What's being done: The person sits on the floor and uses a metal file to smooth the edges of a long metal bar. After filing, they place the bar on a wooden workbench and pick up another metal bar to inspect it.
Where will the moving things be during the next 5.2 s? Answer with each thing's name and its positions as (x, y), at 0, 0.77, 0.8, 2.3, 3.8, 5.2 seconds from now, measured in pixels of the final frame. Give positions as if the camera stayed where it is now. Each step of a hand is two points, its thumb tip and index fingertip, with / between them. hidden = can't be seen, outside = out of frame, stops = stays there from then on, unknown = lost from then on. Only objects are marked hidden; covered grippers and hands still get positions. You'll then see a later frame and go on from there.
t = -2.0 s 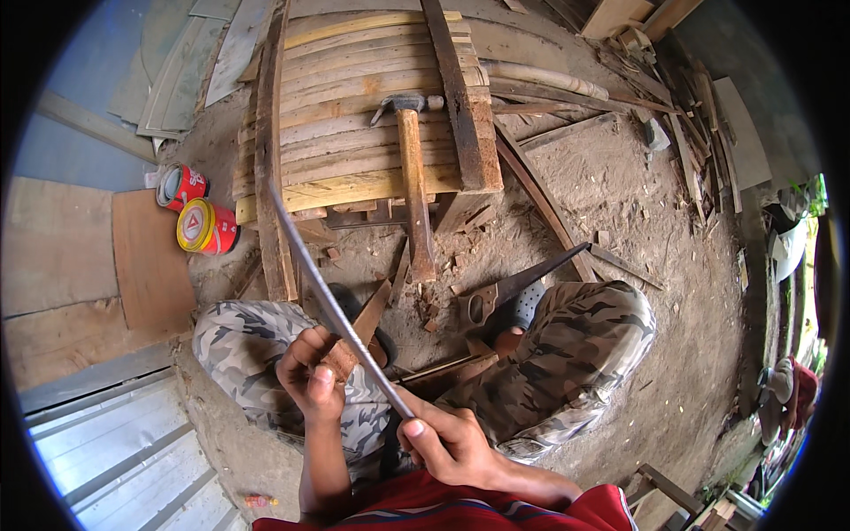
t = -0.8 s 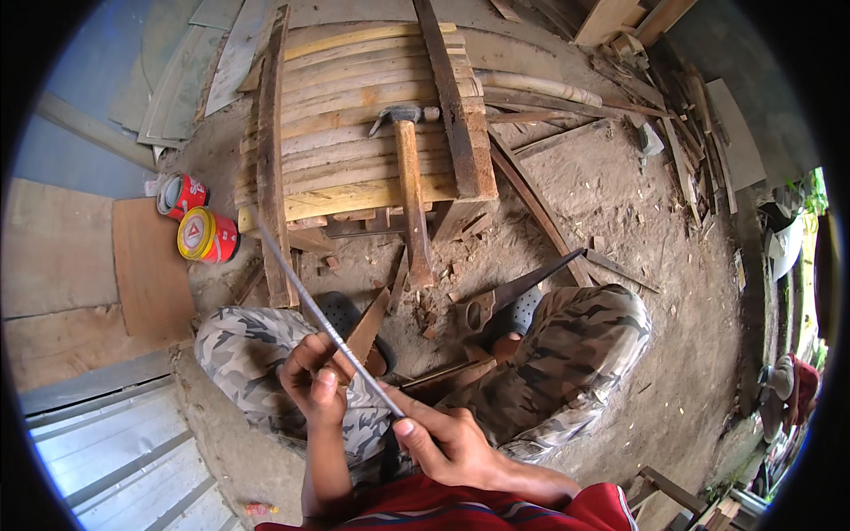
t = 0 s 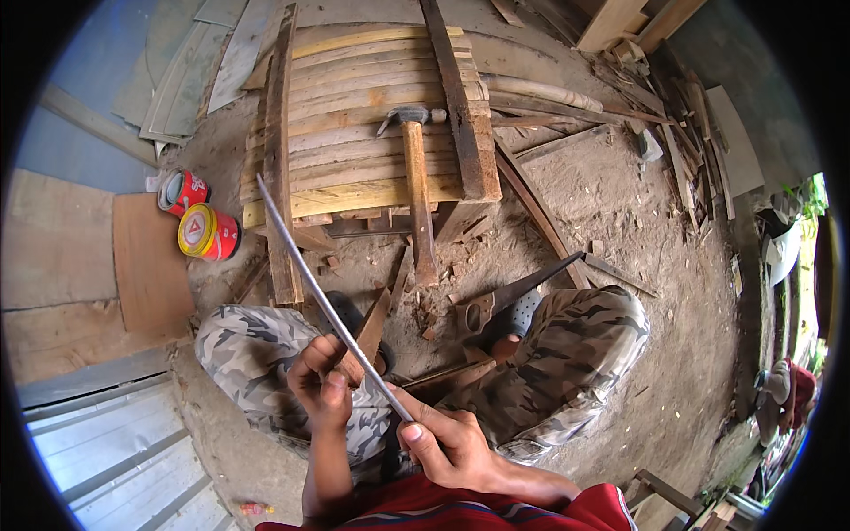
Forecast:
left hand: (334, 378)/(330, 372) (346, 379)/(333, 384) (347, 378)/(332, 384) (339, 380)/(325, 379) (352, 377)/(335, 384) (355, 373)/(339, 383)

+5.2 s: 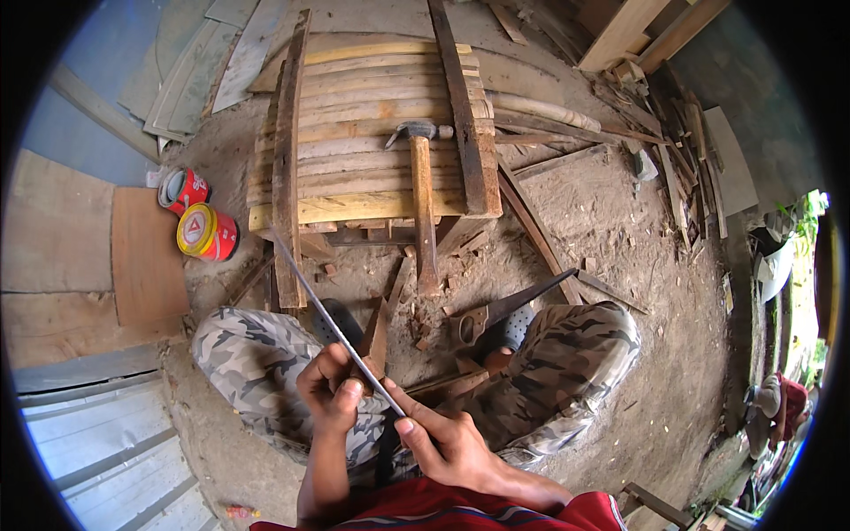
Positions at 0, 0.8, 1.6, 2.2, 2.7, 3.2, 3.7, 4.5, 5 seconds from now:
long metal machete blade: (340, 337) (342, 328) (357, 323) (356, 337) (360, 337) (363, 326) (347, 337) (356, 332) (345, 346)
left hand: (357, 380)/(339, 389) (362, 381)/(338, 391) (358, 381)/(335, 389) (356, 386)/(336, 387) (350, 383)/(333, 387) (352, 379)/(330, 386) (339, 377)/(325, 379) stops

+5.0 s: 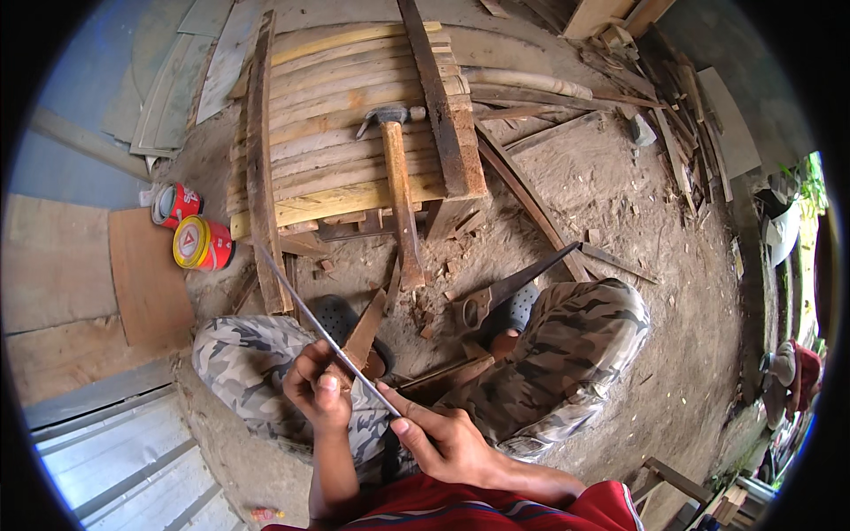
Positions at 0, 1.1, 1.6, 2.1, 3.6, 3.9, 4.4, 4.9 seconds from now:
long metal machete blade: (332, 345) (368, 340) (511, 246) (521, 260) (440, 308) (443, 297) (416, 313) (416, 313)
brown wooden strip with notched end: (361, 336) (368, 336) (350, 294) (326, 275) (326, 292) (329, 277) (322, 288) (331, 286)
left hand: (331, 377)/(322, 384) (341, 358)/(334, 366) (324, 271)/(352, 276) (215, 221)/(263, 226) (147, 332)/(161, 320) (152, 335)/(164, 314) (153, 316)/(163, 315) (141, 306)/(155, 291)
right hand: (401, 428)/(389, 384) (406, 407)/(403, 360) (494, 318)/(498, 284) (508, 308)/(494, 301) (422, 333)/(437, 309) (418, 340)/(441, 312) (499, 280)/(494, 245) (517, 277)/(523, 236)

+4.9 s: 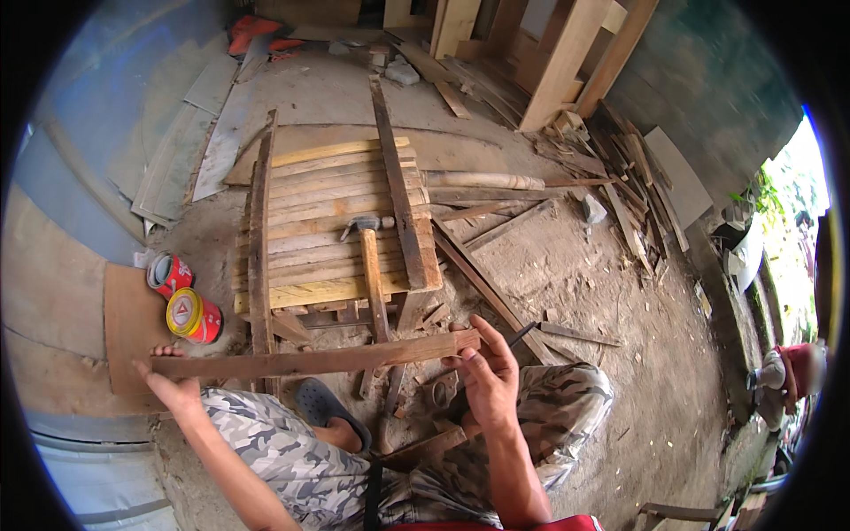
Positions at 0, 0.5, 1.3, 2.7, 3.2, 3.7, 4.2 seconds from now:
brown wooden strip with notched end: (319, 361) (289, 305) (475, 87) (328, 230) (325, 223) (334, 219) (371, 214)
dark wooden strip: (396, 179) (396, 179) (396, 179) (391, 171) (389, 162) (392, 168) (401, 164)
weathered brown wooden strip: (259, 250) (259, 250) (259, 250) (246, 231) (234, 239) (234, 228) (237, 232)
left hand: (137, 356)/(153, 346) (189, 293)/(180, 258) (465, 147)/(451, 62) (270, 296)/(243, 281) (253, 296)/(230, 281) (244, 258)/(217, 232) (250, 254)/(232, 236)
right hand: (470, 350)/(475, 318) (485, 313)/(480, 309) (442, 306)/(432, 302) (436, 226)/(431, 201) (431, 218)/(425, 195) (420, 226)/(438, 213) (426, 237)/(452, 220)

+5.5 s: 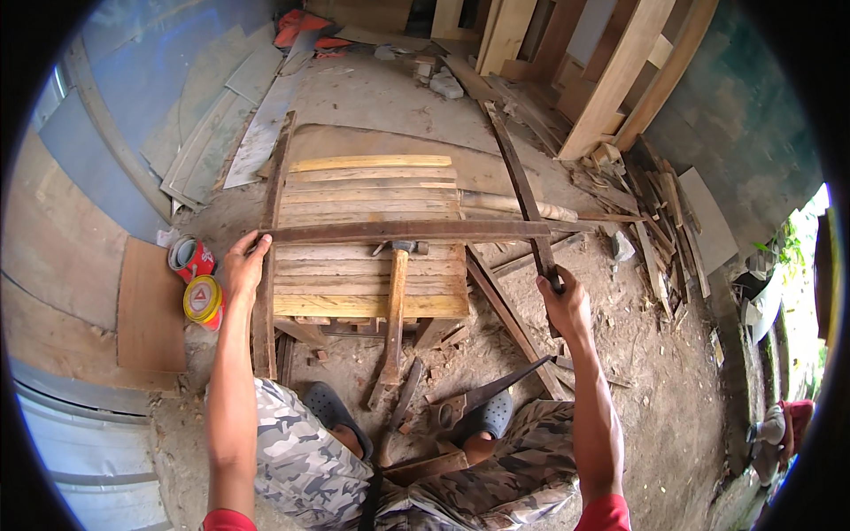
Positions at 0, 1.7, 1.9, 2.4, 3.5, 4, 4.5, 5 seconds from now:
brown wooden strip with notched end: (409, 231) (401, 237) (398, 236) (402, 230) (402, 229) (403, 229) (404, 230) (388, 226)
weathered brown wooden strip: (267, 239) (267, 243) (265, 241) (265, 241) (262, 235) (263, 232) (263, 229) (251, 226)
left hand: (268, 236)/(256, 232) (253, 240)/(255, 237) (250, 236)/(250, 238) (260, 235)/(258, 234) (254, 230)/(243, 250) (257, 229)/(246, 254) (256, 228)/(255, 247) (241, 227)/(239, 232)
right hand: (541, 279)/(552, 271) (534, 287)/(550, 271) (533, 286)/(550, 269) (535, 279)/(549, 263) (530, 283)/(539, 274) (529, 283)/(539, 273) (527, 289)/(539, 275) (518, 291)/(533, 275)

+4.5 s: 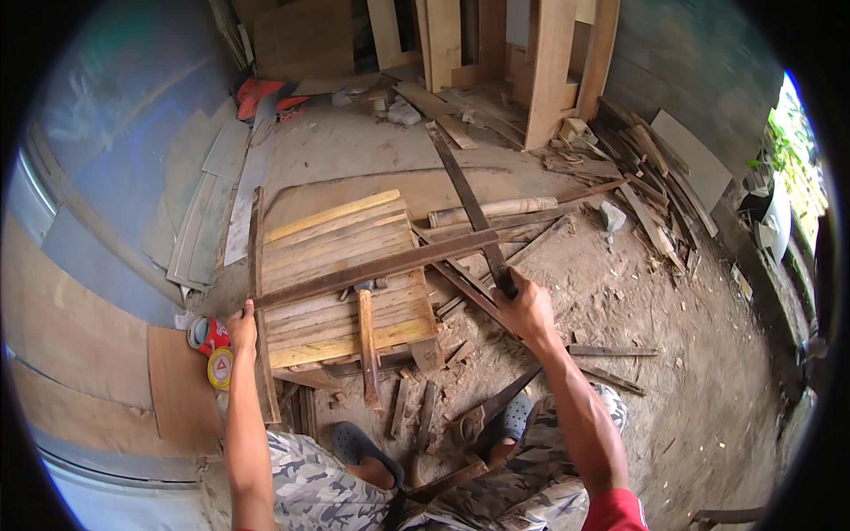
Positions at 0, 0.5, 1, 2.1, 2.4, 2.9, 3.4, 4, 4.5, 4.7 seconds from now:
brown wooden strip with notched end: (380, 267) (370, 267) (351, 268) (385, 272) (387, 273) (349, 231) (274, 202) (292, 223) (309, 234) (291, 229)
dark wooden strip: (474, 214) (475, 216) (475, 220) (508, 256) (538, 237) (499, 230) (356, 253) (295, 283) (300, 294) (300, 294)
weathered brown wooden strip: (255, 297) (247, 297) (237, 291) (259, 294) (260, 305) (260, 305) (260, 305) (260, 305) (266, 310) (268, 302)
left hand: (248, 298)/(253, 314) (238, 299)/(238, 304) (230, 296)/(230, 310) (254, 301)/(255, 283) (291, 307)/(282, 287) (287, 292)/(272, 289) (257, 291)/(251, 299) (266, 306)/(260, 316) (278, 313)/(269, 321) (271, 313)/(267, 325)
right hand: (496, 293)/(508, 275) (486, 297)/(501, 277) (476, 306)/(498, 283) (520, 307)/(530, 298) (546, 295)/(558, 282) (509, 290)/(521, 279) (382, 330)/(401, 305) (321, 372)/(326, 333) (289, 392)/(306, 346) (283, 378)/(300, 341)

